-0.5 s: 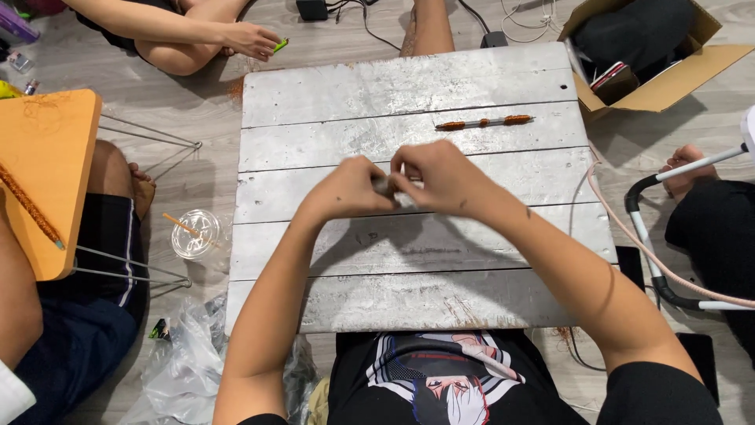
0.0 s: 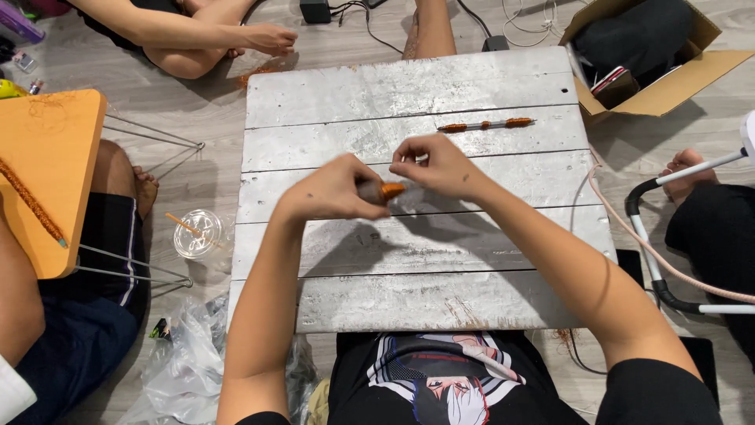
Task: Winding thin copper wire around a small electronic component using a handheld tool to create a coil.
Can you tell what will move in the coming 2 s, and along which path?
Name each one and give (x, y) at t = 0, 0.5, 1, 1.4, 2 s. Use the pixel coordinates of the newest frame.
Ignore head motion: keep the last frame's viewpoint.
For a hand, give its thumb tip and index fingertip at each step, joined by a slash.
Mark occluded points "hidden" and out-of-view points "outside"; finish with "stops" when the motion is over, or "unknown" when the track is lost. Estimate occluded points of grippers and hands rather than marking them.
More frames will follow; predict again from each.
handheld winding tool with orange cone tip: (380, 191) (371, 159) (395, 196) (374, 166) (381, 162)
orange and silver pen: (486, 125) (486, 125) (481, 129) (467, 147) (451, 150)
left hand: (384, 213)/(363, 209) (376, 184)/(367, 187) (393, 215)/(385, 213) (378, 189)/(367, 191) (389, 186)/(373, 188)
right hand: (394, 168)/(396, 170) (396, 191)/(397, 191) (404, 166)/(406, 164) (400, 187)/(398, 190) (407, 190)/(402, 189)

